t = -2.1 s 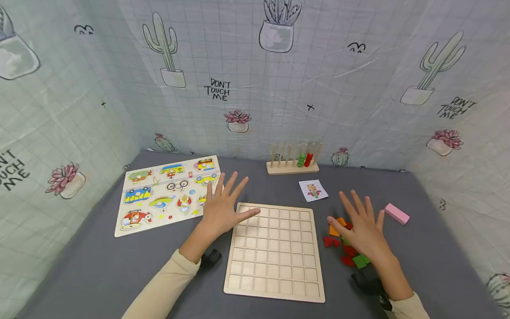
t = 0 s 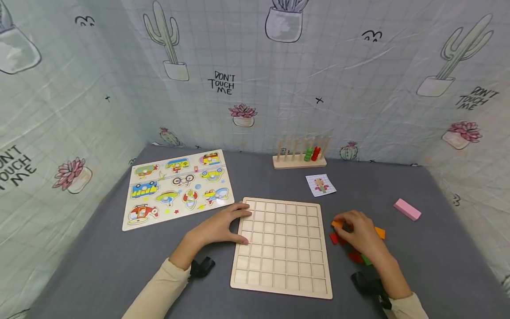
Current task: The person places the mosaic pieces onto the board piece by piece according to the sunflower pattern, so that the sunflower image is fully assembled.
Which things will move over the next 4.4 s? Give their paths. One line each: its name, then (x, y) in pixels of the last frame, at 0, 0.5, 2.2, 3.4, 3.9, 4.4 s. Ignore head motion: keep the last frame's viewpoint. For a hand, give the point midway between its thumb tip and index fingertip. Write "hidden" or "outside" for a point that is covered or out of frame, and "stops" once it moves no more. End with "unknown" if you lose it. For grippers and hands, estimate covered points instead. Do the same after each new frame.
orange square tile: (336, 225) (323, 220) (282, 218) stops
right hand: (334, 226) (319, 221) (278, 220) (292, 218) (312, 219) (329, 220)

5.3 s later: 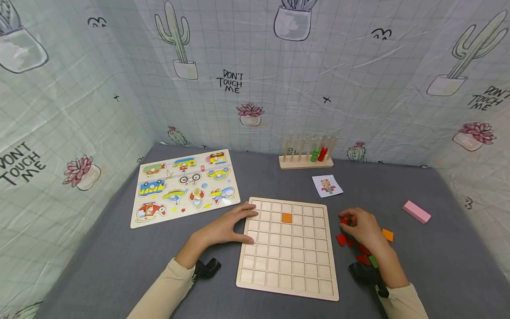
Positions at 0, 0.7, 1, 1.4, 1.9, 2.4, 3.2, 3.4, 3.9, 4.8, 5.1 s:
red triangle tile: (344, 221) (342, 219) (329, 220) (312, 219) (301, 217) stops
right hand: (339, 224) (337, 222) (324, 222) (307, 221) (296, 221) (294, 221) (311, 217) (321, 218) (338, 233) (349, 245) (348, 241)

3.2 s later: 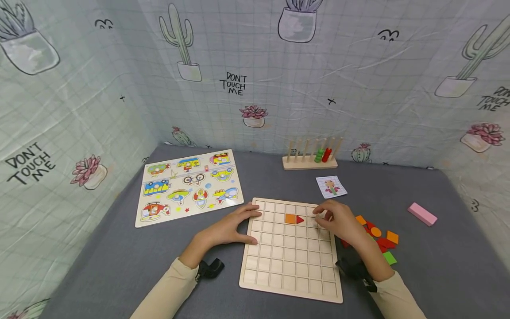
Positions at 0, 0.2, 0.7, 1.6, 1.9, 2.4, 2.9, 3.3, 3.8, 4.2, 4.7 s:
red triangle tile: (354, 244) (354, 244) (355, 243) (356, 242) (356, 239) (345, 237) (318, 233) (298, 228) (282, 219) stops
right hand: (314, 219) (324, 220) (341, 235) (352, 247) (352, 243) (340, 240) (313, 238) (293, 233) (278, 223) stops

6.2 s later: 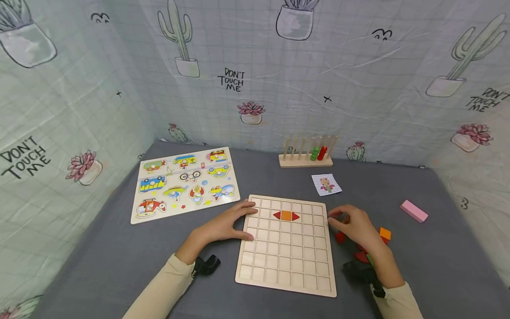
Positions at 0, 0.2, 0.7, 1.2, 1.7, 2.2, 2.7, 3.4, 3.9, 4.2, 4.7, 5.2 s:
orange circle tile: hidden hidden hidden hidden (369, 228) (370, 225) (359, 223) (326, 226) (302, 228) (291, 230) (287, 227) (286, 226)
right hand: (329, 220) (340, 220) (363, 224) (366, 229) (367, 229) (366, 227) (354, 224) (320, 230) (298, 230) (288, 233) (285, 231) (284, 231)

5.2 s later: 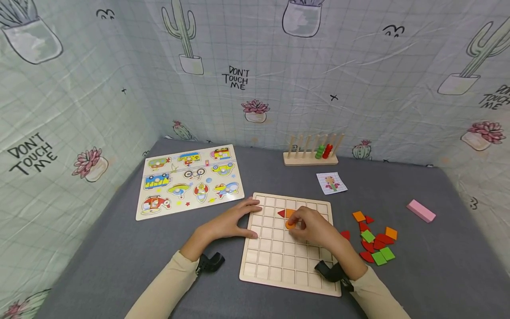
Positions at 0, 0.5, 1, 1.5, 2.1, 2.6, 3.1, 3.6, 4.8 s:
orange square tile: (359, 216) (359, 216) (359, 216) (359, 216) (359, 217) (354, 219) (346, 218) (329, 223) (305, 227)
right hand: (288, 230) (301, 227) (324, 221) (343, 219) (354, 220) (350, 219) (343, 220) (323, 227) (304, 231)

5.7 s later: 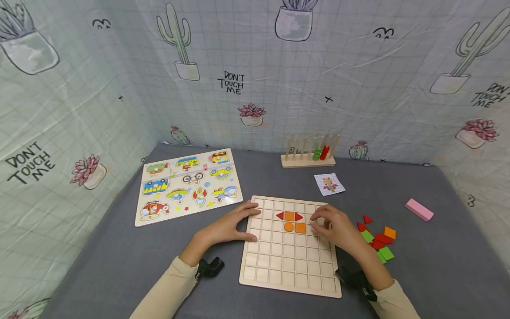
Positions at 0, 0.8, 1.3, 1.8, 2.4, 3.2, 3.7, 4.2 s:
orange square tile: (390, 232) (389, 232) (389, 231) (389, 230) (389, 228) (359, 225) (333, 230) (304, 229)
right hand: (311, 226) (364, 222) (385, 229) (387, 232) (386, 229) (356, 227) (328, 231) (301, 233)

